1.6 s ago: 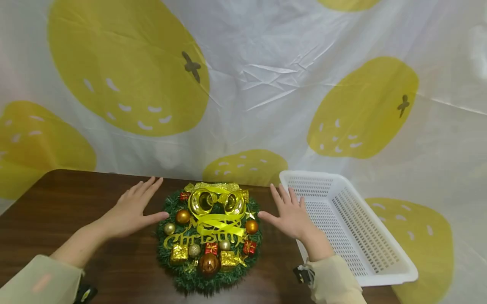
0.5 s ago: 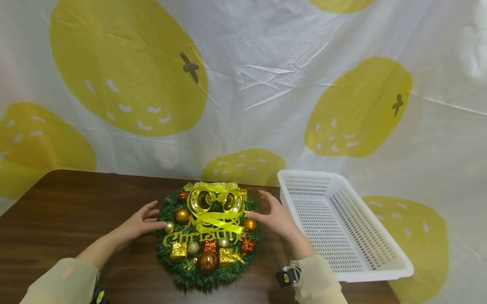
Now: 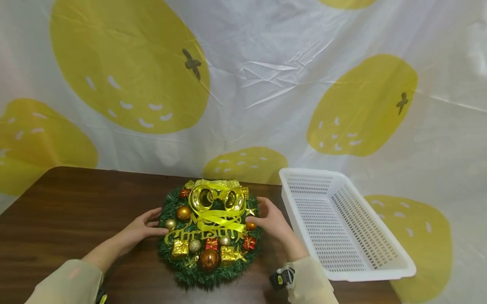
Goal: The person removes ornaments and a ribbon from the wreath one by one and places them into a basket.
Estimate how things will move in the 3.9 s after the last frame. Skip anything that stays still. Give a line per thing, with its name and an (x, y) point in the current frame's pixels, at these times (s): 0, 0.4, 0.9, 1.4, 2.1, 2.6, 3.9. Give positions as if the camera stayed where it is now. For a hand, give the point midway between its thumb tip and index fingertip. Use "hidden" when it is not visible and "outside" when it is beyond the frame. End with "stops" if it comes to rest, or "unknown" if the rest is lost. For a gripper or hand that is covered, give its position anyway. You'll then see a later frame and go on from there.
small orange ball ornament: (251, 225) (251, 225) (251, 221) (250, 219) (253, 205) (260, 195) (306, 173)
right hand: (254, 203) (253, 209) (252, 218) (252, 214) (254, 201) (262, 191) (306, 169)

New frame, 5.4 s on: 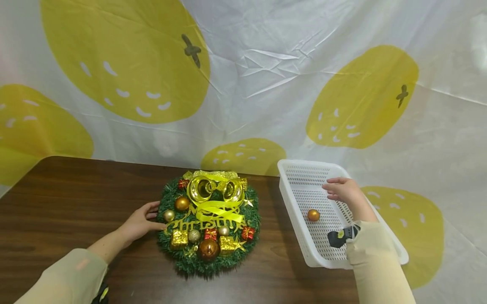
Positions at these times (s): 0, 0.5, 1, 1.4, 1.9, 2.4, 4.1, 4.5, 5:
small matte gold ball ornament: (223, 230) (223, 230) (223, 230) (223, 230) (223, 230) (223, 230) (230, 212) (237, 204) (251, 192)
right hand: (321, 182) (306, 173) (278, 183) (257, 196) (238, 210) (229, 218) (232, 207) (239, 199) (253, 188)

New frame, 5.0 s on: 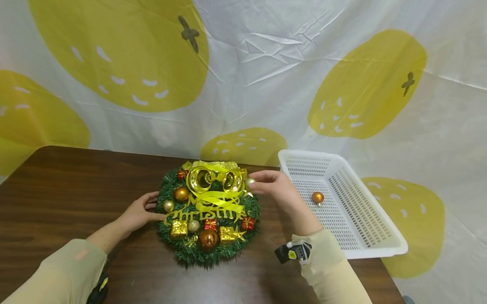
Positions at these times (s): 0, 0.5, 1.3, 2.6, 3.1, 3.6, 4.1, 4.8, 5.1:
small matte gold ball ornament: (250, 183) (275, 170) (303, 167) (323, 183) (309, 212) (309, 212) hidden hidden hidden
right hand: (252, 179) (276, 167) (303, 164) (321, 179) (324, 182) (311, 171) (289, 172) (242, 195) (230, 208)

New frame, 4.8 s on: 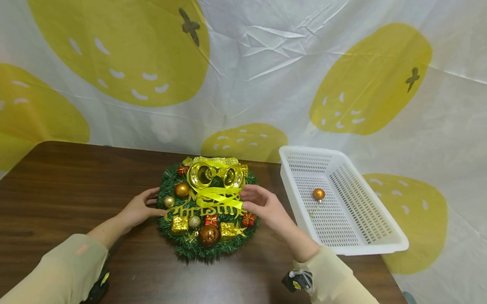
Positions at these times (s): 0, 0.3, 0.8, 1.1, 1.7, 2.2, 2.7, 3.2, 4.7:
large bronze ball ornament: (209, 236) (209, 236) (209, 236) (209, 236) (208, 235) (209, 231) (221, 216) (238, 202) (298, 173)
right hand: (243, 191) (231, 204) (217, 217) (213, 224) (211, 231) (212, 227) (223, 211) (238, 197) (297, 169)

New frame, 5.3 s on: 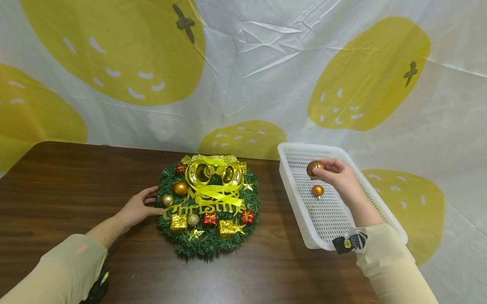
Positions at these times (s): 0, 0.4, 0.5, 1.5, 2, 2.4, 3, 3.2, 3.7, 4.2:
large bronze ball ornament: (315, 170) (319, 178) (320, 180) (320, 197) stops
right hand: (315, 166) (318, 172) (318, 175) (319, 176) (298, 162) (273, 169) (242, 181) (233, 184) (215, 193) (204, 202)

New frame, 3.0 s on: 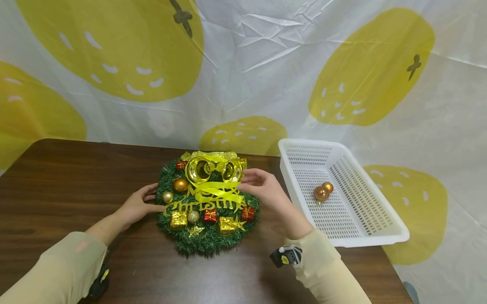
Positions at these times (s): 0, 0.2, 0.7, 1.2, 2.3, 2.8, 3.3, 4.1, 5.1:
small glittery gold ball ornament: (193, 216) (193, 216) (193, 216) (193, 216) (193, 217) (194, 216) (197, 207) (203, 197) (233, 177)
right hand: (242, 177) (233, 181) (215, 190) (204, 199) (197, 209) (197, 212) (201, 205) (207, 195) (236, 175)

